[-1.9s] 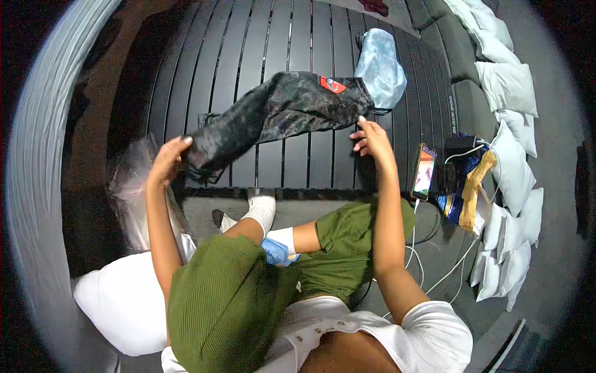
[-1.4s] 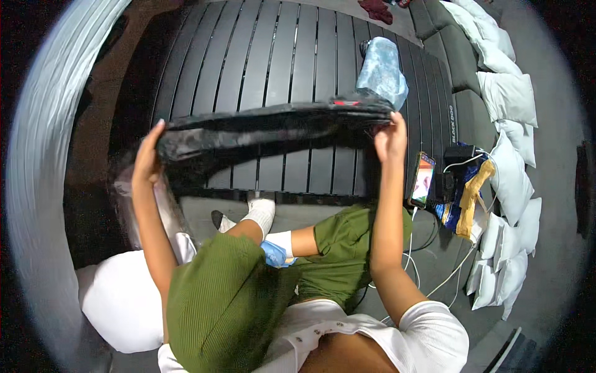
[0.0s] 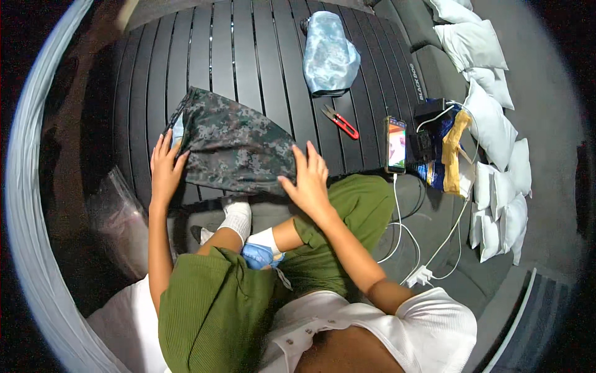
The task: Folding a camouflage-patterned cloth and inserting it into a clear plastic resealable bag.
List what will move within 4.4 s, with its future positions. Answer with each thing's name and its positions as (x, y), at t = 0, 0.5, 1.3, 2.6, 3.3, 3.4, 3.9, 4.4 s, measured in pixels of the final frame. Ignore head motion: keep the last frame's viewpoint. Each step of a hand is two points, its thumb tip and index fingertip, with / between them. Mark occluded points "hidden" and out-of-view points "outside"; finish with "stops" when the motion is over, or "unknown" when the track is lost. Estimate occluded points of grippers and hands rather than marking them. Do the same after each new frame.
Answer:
camouflage cloth with red emblem: (235, 147) (235, 171) (233, 153) (233, 154) (229, 156) (229, 155) (238, 148) (243, 148)
left hand: (185, 157)/(178, 140) (113, 152)/(121, 146) (143, 158)/(139, 144) (144, 163)/(148, 149) (86, 192)/(87, 169) (83, 188)/(84, 169) (151, 139)/(153, 129) (151, 146)/(154, 137)
right hand: (283, 179)/(299, 147) (322, 140)/(326, 144) (304, 124)/(310, 121) (310, 120)/(307, 116) (400, 114)/(408, 107) (405, 111)/(414, 103) (325, 96)/(325, 87) (327, 106)/(324, 87)

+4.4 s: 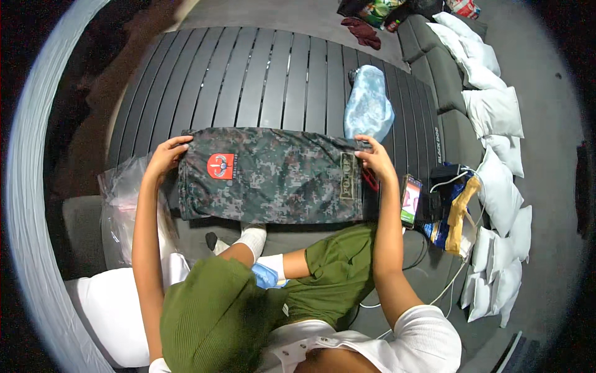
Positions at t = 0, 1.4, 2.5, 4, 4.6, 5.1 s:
camouflage cloth with red emblem: (272, 175) (260, 147) (266, 153) (280, 164) (268, 143) (268, 152)
left hand: (186, 147)/(190, 139) (131, 135)/(130, 121) (165, 144)/(165, 136) (196, 132)/(197, 124) (111, 126)/(101, 108) (111, 130)/(107, 113)
right hand: (354, 155)/(355, 137) (417, 137)/(423, 132) (348, 128)/(360, 118) (384, 150)/(391, 144) (435, 147)/(441, 140) (420, 150)/(427, 148)

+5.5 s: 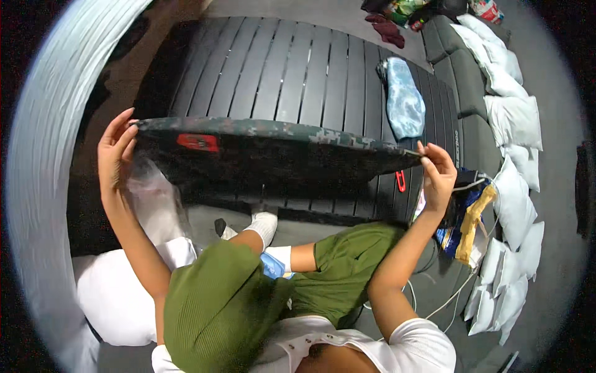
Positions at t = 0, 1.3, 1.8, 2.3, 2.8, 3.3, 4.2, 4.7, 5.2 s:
camouflage cloth with red emblem: (275, 154) (281, 78) (266, 117) (275, 149) (278, 132) (276, 132) stops
left hand: (125, 127)/(122, 110) (172, 47)/(176, 43) (158, 146)/(161, 141) (175, 172)/(176, 169) (184, 117)/(186, 112) (181, 120)/(182, 116) (185, 121)/(184, 113) (194, 120)/(192, 111) (197, 127)/(192, 111)
right hand: (421, 156)/(424, 140) (401, 61)/(402, 56) (398, 139)/(399, 135) (385, 170)/(384, 164) (373, 117)/(371, 114) (376, 118)/(374, 115) (368, 118)/(370, 115) (363, 118)/(362, 109) (353, 125)/(362, 106)

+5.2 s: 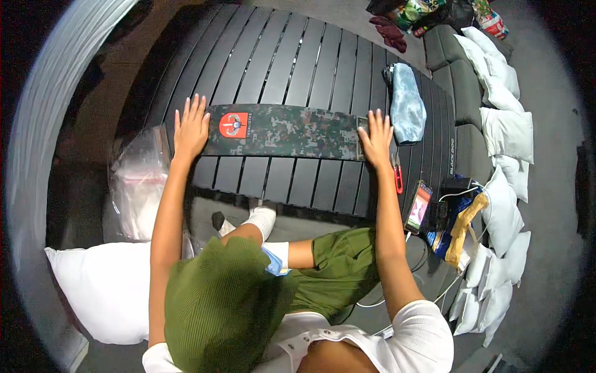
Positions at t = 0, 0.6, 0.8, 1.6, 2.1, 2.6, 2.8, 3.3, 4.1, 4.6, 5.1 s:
camouflage cloth with red emblem: (282, 131) (286, 132) (285, 131) (371, 110) (536, 143) (481, 153) (469, 126) (412, 78) (295, 138) (282, 137) (283, 137)
left hand: (206, 116)/(202, 98) (256, 124)/(255, 106) (280, 128)/(287, 119) (373, 58)/(394, 72) unknown
right hand: (360, 129)/(371, 113) (361, 135)/(373, 137) (346, 128)/(354, 125) (375, 168)/(303, 147) (405, 195)/(372, 173) (391, 201)/(355, 154) (396, 203)/(369, 165) (383, 142)/(373, 127) (379, 151)/(372, 145) (377, 138)/(379, 129) (354, 135)/(357, 124)

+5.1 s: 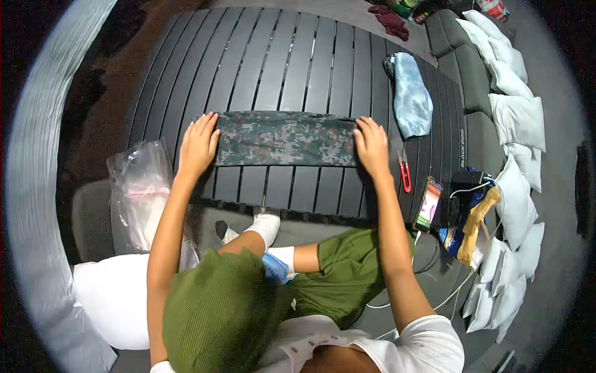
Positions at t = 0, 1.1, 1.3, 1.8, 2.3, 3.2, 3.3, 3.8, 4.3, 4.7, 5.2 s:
camouflage cloth with red emblem: (285, 139) (299, 138) (296, 135) (261, 136) (248, 139) (236, 139) (237, 138) (248, 135) (301, 137) (296, 153) (295, 167)
left hand: (216, 132)/(213, 115) (238, 128)/(234, 106) (259, 134)/(258, 115) (291, 126)/(301, 133) (217, 131)/(220, 129) (194, 137)/(189, 127) (197, 139)/(193, 124) (259, 149)/(258, 123) (273, 200)/(288, 168) (261, 207)/(280, 183) (262, 196)/(268, 186)
right hand: (360, 132)/(363, 120) (373, 141)/(385, 145) (367, 138)/(377, 138) (305, 162)/(308, 140) (362, 134)/(357, 126) (345, 140)/(342, 133) (329, 137)/(328, 129) (278, 153)/(278, 131) (301, 207)/(311, 176) (297, 221)/(299, 186) (313, 209)/(312, 200)

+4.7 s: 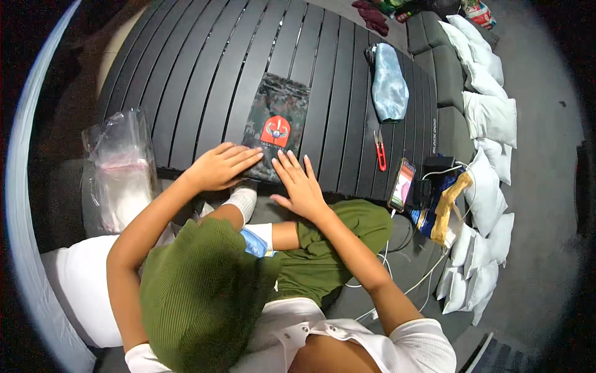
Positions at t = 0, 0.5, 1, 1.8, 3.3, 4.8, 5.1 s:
camouflage cloth with red emblem: (275, 126) (275, 138) (275, 133) (271, 146) (285, 121) (278, 123) (278, 123)
clear plastic resealable bag: hidden hidden hidden hidden hidden (125, 163) (114, 98)
left hand: (237, 181)/(258, 155) (241, 167)/(247, 158) (260, 106)/(251, 111) (261, 124)/(264, 112) (239, 136)/(238, 127) (117, 158)/(104, 143) (107, 130)/(81, 118)
right hand: (274, 196)/(277, 159) (292, 181)/(291, 172) (302, 113)/(305, 122) (293, 129)/(296, 117) (303, 153)/(304, 144) (127, 140)/(134, 133) (148, 80)/(150, 83)

